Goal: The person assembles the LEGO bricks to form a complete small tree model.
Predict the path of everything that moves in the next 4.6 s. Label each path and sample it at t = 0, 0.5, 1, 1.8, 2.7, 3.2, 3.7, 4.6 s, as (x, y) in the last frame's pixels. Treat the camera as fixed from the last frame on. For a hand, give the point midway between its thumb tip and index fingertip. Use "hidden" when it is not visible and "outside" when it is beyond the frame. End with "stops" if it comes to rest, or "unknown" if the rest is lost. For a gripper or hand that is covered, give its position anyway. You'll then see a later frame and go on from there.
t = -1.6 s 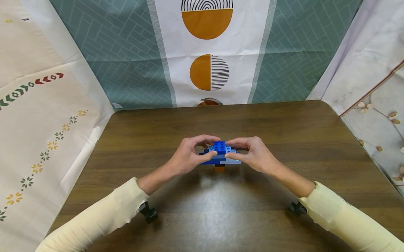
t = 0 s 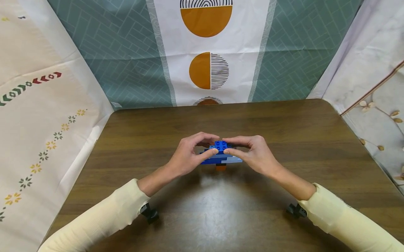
blue LEGO tree with orange trunk: (221, 157) (221, 156) (221, 157) (221, 156) (219, 154) (217, 146) (216, 141) (216, 142)
left hand: (217, 146) (216, 148) (215, 145) (201, 159) (200, 156) (196, 148) (196, 143) (198, 142)
right hand: (222, 147) (222, 148) (223, 147) (234, 156) (235, 156) (233, 147) (231, 142) (229, 141)

